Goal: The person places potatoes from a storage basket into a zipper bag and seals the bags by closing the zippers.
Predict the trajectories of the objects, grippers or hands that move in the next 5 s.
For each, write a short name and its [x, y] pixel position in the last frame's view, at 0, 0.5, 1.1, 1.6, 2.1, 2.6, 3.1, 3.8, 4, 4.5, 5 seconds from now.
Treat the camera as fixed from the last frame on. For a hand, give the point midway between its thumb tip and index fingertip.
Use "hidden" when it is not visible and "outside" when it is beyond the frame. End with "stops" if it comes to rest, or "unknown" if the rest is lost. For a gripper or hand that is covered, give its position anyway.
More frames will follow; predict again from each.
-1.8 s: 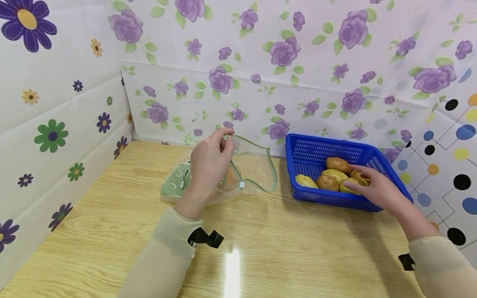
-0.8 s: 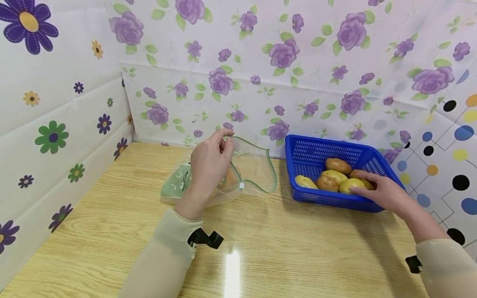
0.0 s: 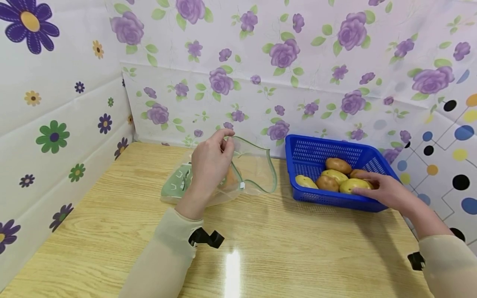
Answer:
oval yellow potato: [356, 187] [356, 186] [356, 180] [350, 175] [333, 165] [316, 160] [302, 156] [280, 158] [273, 161] [261, 169] [231, 191]
right hand: [349, 181] [350, 182] [349, 176] [344, 170] [329, 160] [314, 155] [300, 152] [278, 154] [270, 156] [256, 165] [256, 167]

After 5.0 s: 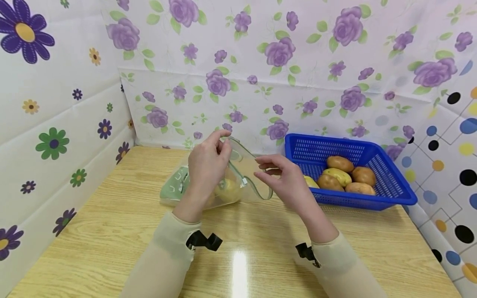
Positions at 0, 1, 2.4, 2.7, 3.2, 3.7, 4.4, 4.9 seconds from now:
right hand: [253, 167] [285, 154] [302, 166] [302, 169] [302, 171] [302, 174] [301, 178] [302, 180]

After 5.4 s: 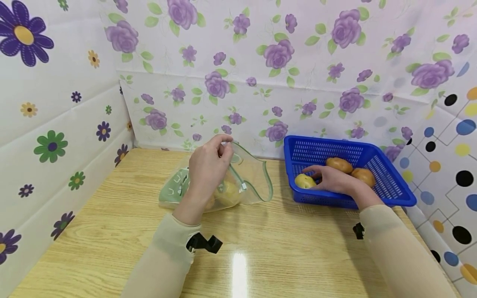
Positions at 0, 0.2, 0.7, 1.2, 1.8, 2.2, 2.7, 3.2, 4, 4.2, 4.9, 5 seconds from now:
pale yellow spotted potato: [305, 181] [305, 180] [306, 175] [309, 166] [312, 156] [307, 155] [296, 155] [281, 157] [258, 170] [255, 172] [249, 193] [249, 193]
right hand: [300, 179] [300, 178] [301, 171] [304, 162] [310, 153] [305, 151] [294, 153] [279, 155] [256, 170] [254, 172] [260, 170] [260, 170]

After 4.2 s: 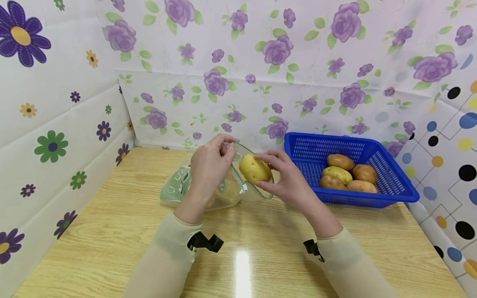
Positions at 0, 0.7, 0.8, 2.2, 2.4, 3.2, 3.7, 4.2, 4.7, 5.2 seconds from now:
clear zipper bag with green trim: [229, 180] [229, 180] [228, 179] [232, 175] [236, 171] [239, 159] [238, 161] [241, 162] stops
pale yellow spotted potato: [255, 170] [249, 190] [249, 190] [246, 176] [245, 174] hidden hidden hidden hidden hidden
left hand: [230, 144] [231, 144] [231, 144] [232, 139] [232, 138] [217, 120] [222, 124] [229, 127] stops
right hand: [253, 170] [260, 168] [260, 168] [264, 154] [266, 141] [263, 113] [264, 121] [269, 126] [294, 141] [316, 150]

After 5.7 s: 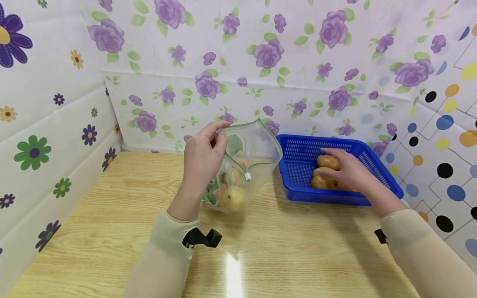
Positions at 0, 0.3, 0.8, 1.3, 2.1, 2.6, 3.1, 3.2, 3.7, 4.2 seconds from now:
round brown potato: [323, 182] [323, 182] [323, 182] [323, 182] [323, 182] [320, 183] [320, 183] [320, 182] [320, 182] [318, 173]
right hand: [314, 160] [317, 163] [318, 169] [318, 171] [316, 177] [317, 182] [317, 181] [317, 182] [316, 180] [313, 169]

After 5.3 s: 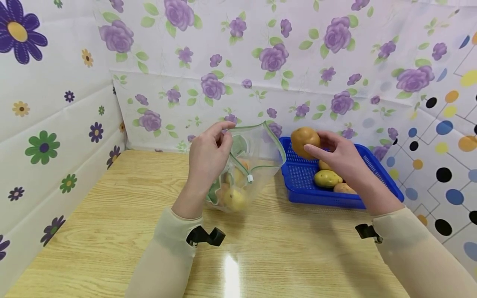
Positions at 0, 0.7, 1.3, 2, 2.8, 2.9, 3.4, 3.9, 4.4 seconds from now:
round brown potato: [306, 142] [278, 137] [246, 183] stops
right hand: [304, 141] [277, 134] [265, 139] [280, 140] [309, 151] [310, 153] [319, 162] [320, 168] [320, 172]

